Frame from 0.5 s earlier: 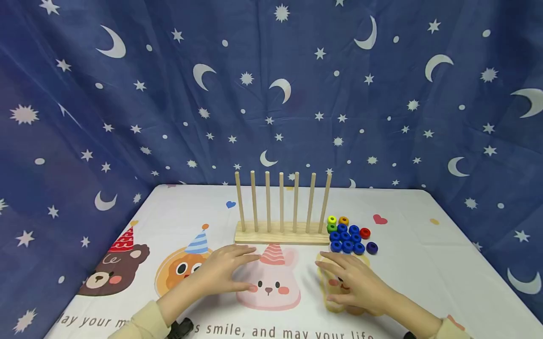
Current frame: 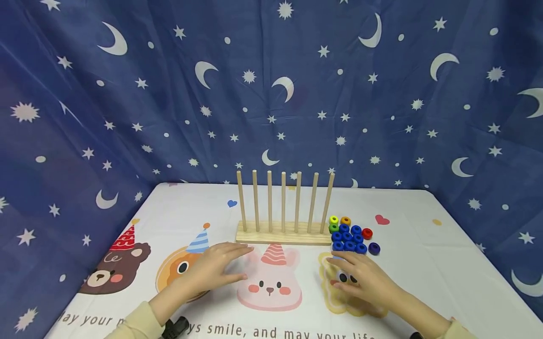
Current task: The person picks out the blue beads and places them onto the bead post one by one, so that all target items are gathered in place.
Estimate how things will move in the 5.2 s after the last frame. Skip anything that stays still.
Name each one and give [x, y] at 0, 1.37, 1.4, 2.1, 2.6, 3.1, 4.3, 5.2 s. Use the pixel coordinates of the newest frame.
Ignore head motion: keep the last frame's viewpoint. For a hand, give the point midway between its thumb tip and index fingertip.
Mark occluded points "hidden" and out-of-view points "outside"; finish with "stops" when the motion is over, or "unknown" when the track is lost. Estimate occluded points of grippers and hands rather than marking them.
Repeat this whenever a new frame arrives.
left hand: [249, 262] [236, 227] [236, 227] [241, 228] [244, 232] stops
right hand: [330, 272] [364, 249] [364, 248] [363, 246] [364, 249] [361, 250] [362, 249] [357, 248]

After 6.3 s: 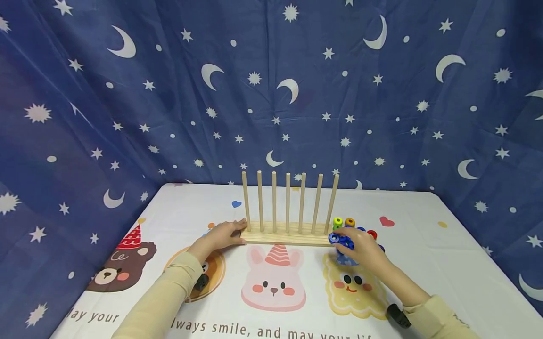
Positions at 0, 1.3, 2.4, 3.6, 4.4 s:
blue bead: [334, 237] [303, 219] [275, 185] [261, 166] [260, 165]
right hand: [333, 239] [301, 222] [274, 187] [260, 167] [260, 167]

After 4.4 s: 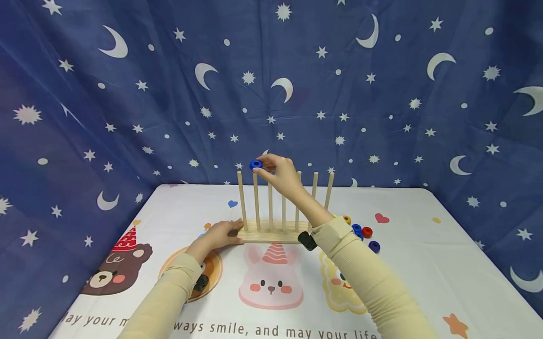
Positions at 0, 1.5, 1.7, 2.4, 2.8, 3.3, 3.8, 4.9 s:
blue bead: [255, 165] [258, 228] stops
right hand: [254, 166] [255, 166] [260, 164] [268, 162] [279, 164] [289, 171] [304, 186] [337, 226]

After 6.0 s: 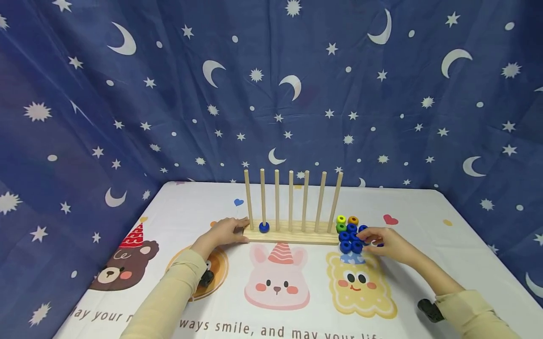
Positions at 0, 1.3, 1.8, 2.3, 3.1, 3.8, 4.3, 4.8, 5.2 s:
blue bead: [356, 247] [356, 250] [355, 252] [350, 249] [334, 243] [318, 239] [306, 235] [296, 228] [287, 221]
right hand: [360, 244] [355, 252] [354, 254] [350, 253] [333, 243] [315, 239] [304, 235] [295, 228] [286, 221]

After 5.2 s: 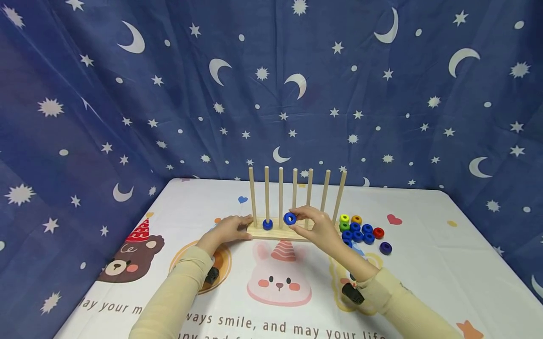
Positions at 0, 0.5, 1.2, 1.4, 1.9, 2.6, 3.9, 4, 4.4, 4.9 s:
blue bead: [290, 218] [282, 210] [275, 185] [271, 176] [268, 165] [267, 163] [268, 219] stops
right hand: [290, 219] [282, 211] [274, 186] [271, 177] [267, 167] [266, 163] [277, 170] [282, 172] [301, 189] [326, 201]

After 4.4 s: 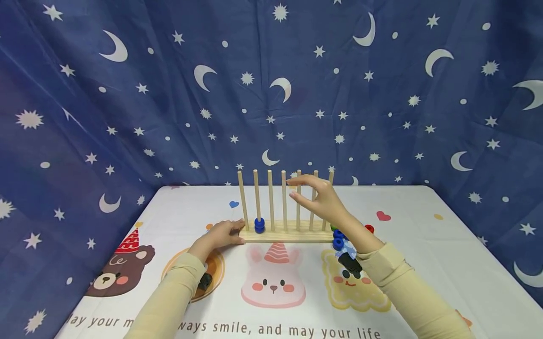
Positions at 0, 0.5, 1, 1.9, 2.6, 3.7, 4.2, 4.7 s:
right hand: [289, 189] [314, 201] [329, 211] [336, 232] [335, 241] [335, 248] [334, 250] [326, 245]

